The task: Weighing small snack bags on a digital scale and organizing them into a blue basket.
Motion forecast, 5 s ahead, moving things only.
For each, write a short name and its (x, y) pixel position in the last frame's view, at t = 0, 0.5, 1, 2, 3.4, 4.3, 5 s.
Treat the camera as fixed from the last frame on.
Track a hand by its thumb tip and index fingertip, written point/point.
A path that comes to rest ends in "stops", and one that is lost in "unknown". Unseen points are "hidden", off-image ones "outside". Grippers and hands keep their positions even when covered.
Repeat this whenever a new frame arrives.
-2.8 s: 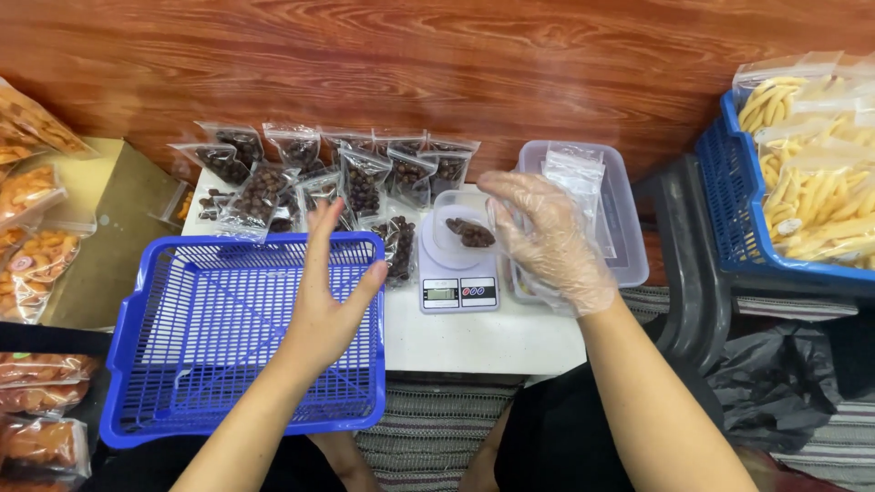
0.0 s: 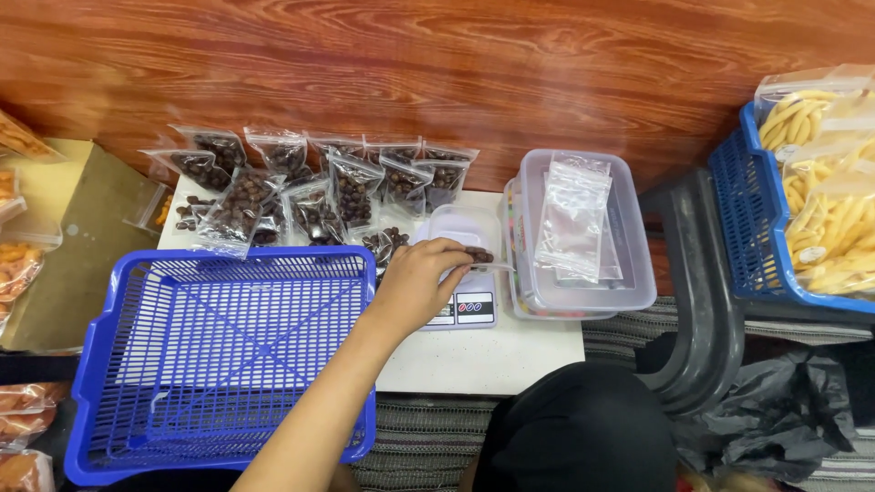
clear zip bag of dark brown snacks: (473, 254) (466, 250) (409, 203) (364, 391) (370, 337) (382, 350) (371, 375)
white tissue: hidden hidden (680, 435) (369, 356) (382, 328) (382, 298) (360, 338)
left hand: (464, 270)/(473, 265) (452, 250)/(464, 247) (335, 183)/(348, 196) (329, 324)/(358, 305) (336, 296)/(347, 274) (389, 309)/(374, 273) (337, 297)/(376, 271)

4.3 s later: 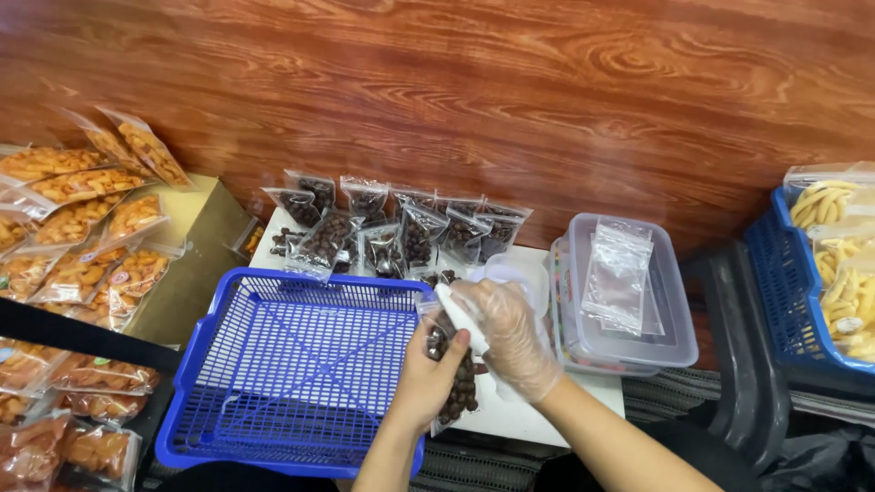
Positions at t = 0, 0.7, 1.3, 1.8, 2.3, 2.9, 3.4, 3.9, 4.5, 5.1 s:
clear zip bag of dark brown snacks: (451, 366) (444, 384) (449, 384) (450, 373) (454, 371) (451, 351) (429, 371) (422, 340) (425, 364) (439, 389)
white tissue: (461, 317) (439, 349) (440, 329) (456, 322) (467, 310) (483, 307) (437, 325) (415, 393) (434, 347) (451, 336)
left hand: (463, 328)/(446, 300) (424, 311)/(452, 296) (446, 326)/(459, 327) (438, 326)/(447, 298) (445, 331)/(460, 316) (438, 329)/(442, 286) (408, 308)/(441, 292) (383, 306)/(430, 285) (396, 305)/(443, 298) (425, 317)/(443, 316)
right hand: (454, 308)/(442, 291) (434, 344)/(444, 321) (441, 326)/(440, 311) (452, 320)/(451, 308) (457, 308)/(462, 310) (477, 304)/(478, 298) (434, 337)/(432, 328) (423, 373)/(424, 384) (434, 343)/(429, 340) (447, 330)/(447, 331)

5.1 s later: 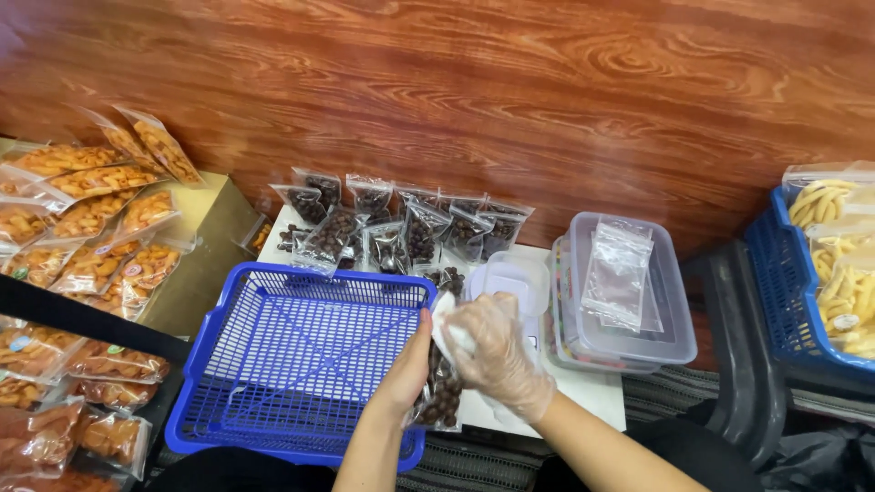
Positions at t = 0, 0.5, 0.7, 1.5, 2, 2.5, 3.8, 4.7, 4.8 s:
clear zip bag of dark brown snacks: (439, 380) (441, 365) (439, 356) (443, 369) (391, 344) (394, 330) (446, 339) (451, 358) (452, 358)
white tissue: (450, 328) (457, 311) (463, 308) (454, 319) (425, 375) (486, 294) (485, 298) (455, 318) (455, 314)
left hand: (425, 309)/(443, 311) (437, 315)/(449, 296) (438, 314)/(453, 292) (422, 313)/(453, 299) (368, 305)/(410, 293) (360, 310)/(392, 301) (476, 348)/(446, 281) (480, 360)/(475, 311) (480, 360)/(477, 316)
right hand: (447, 322)/(447, 323) (451, 311)/(453, 313) (458, 308)/(458, 310) (452, 328)/(453, 324) (426, 364)/(429, 366) (482, 299)/(485, 296) (476, 296)/(484, 298) (451, 306)/(460, 310) (454, 301)/(462, 306)

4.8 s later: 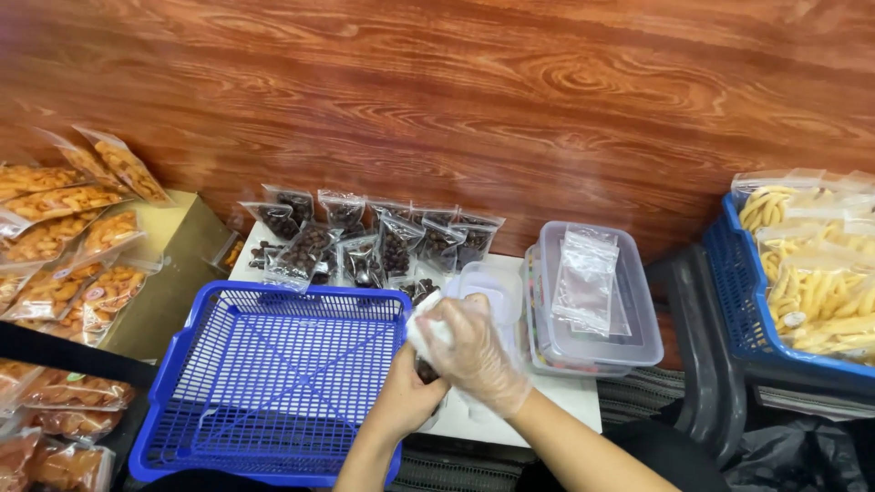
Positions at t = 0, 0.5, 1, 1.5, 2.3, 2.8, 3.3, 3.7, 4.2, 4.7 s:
clear zip bag of dark brown snacks: (425, 369) (422, 374) (430, 379) (421, 366) (406, 364) (424, 377) (422, 384) (416, 383) (406, 375) (416, 399)
white tissue: (427, 325) (428, 330) (428, 327) (441, 314) (409, 353) (436, 319) (431, 326) (427, 331) (442, 320) (425, 337)
left hand: (453, 371)/(450, 326) (454, 374)/(439, 327) (457, 392)/(439, 330) (452, 374)/(438, 321) (372, 325)/(412, 295) (399, 325)/(421, 298) (391, 325)/(414, 308) (395, 323)/(439, 322) (390, 321)/(432, 317) (392, 332)/(438, 341)
right hand: (425, 312)/(433, 317) (427, 320)/(433, 320) (419, 322)/(427, 325) (427, 312)/(437, 313) (398, 349)/(408, 345) (418, 316)/(421, 317) (415, 321)/(425, 322) (412, 330)/(418, 329) (425, 326)/(434, 325) (413, 340)/(420, 338)

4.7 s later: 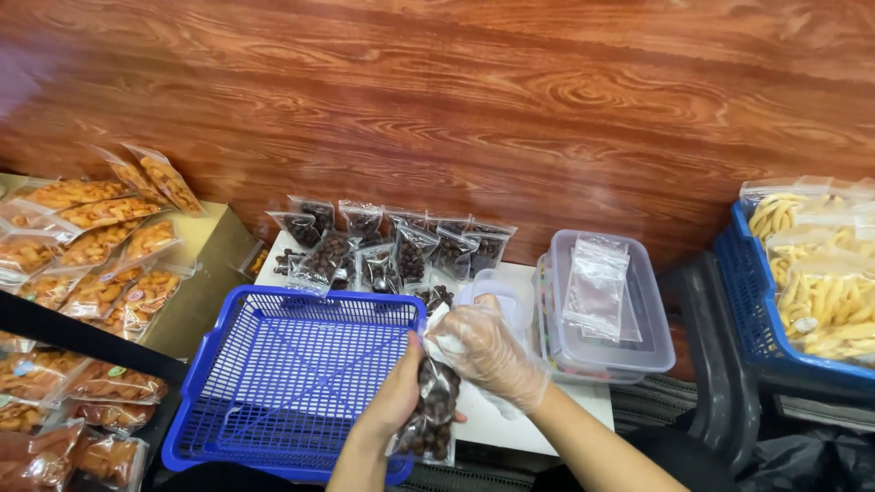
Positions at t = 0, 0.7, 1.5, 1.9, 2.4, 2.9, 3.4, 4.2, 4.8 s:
clear zip bag of dark brown snacks: (432, 396) (412, 370) (419, 365) (406, 359) (423, 367) (408, 359) (405, 349) (437, 371) (440, 372)
white tissue: (440, 336) (425, 365) (423, 367) (416, 369) (418, 368) (425, 362) (426, 373) (462, 325) (468, 324)
left hand: (410, 331)/(452, 343) (388, 314)/(433, 309) (410, 337)/(442, 311) (367, 324)/(423, 307) (369, 323)/(434, 322) (374, 317)/(416, 304) (392, 336)/(416, 304) (441, 401)/(445, 317) (441, 402)/(442, 321)
right hand: (429, 339)/(435, 337) (413, 367)/(424, 372) (422, 351)/(427, 359) (413, 361)/(418, 367) (401, 377)/(412, 375) (417, 355)/(421, 359) (416, 367)/(423, 374) (453, 315)/(457, 317) (458, 312)/(459, 316)

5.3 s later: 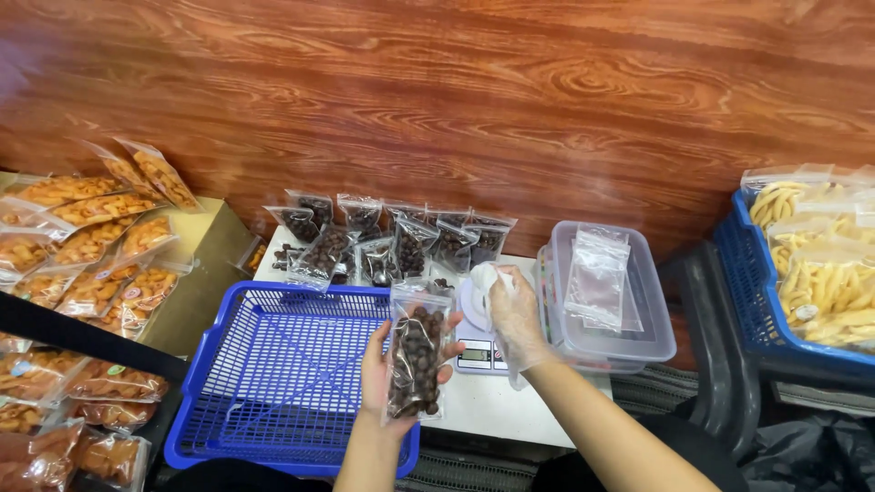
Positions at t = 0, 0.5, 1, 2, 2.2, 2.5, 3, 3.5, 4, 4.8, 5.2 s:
clear zip bag of dark brown snacks: (416, 353) (434, 352) (444, 379) (428, 359) (414, 333) (412, 336) (413, 340) (393, 332) (401, 328) (427, 352) (427, 374)
white tissue: (489, 280) (462, 322) (450, 320) (441, 324) (419, 351) (413, 351) (439, 329) (403, 344) (374, 368) (414, 301) (407, 318)
left hand: (392, 319)/(426, 304) (410, 321)/(423, 319) (431, 330)/(448, 354) (406, 321)/(440, 308) (382, 320)/(417, 298) (390, 315)/(421, 297) (381, 313)/(416, 294) (367, 314)/(390, 290) (363, 313)/(402, 298) (440, 356)/(414, 308) (448, 364)/(437, 328)
right hand: (487, 272)/(484, 276) (451, 311)/(459, 305) (434, 314)/(450, 325) (429, 323)/(432, 317) (420, 348)/(416, 348) (403, 353)/(406, 356) (459, 330)/(441, 319) (401, 368)/(393, 340) (399, 388)/(385, 372) (430, 320)/(424, 303) (431, 325)/(423, 313)

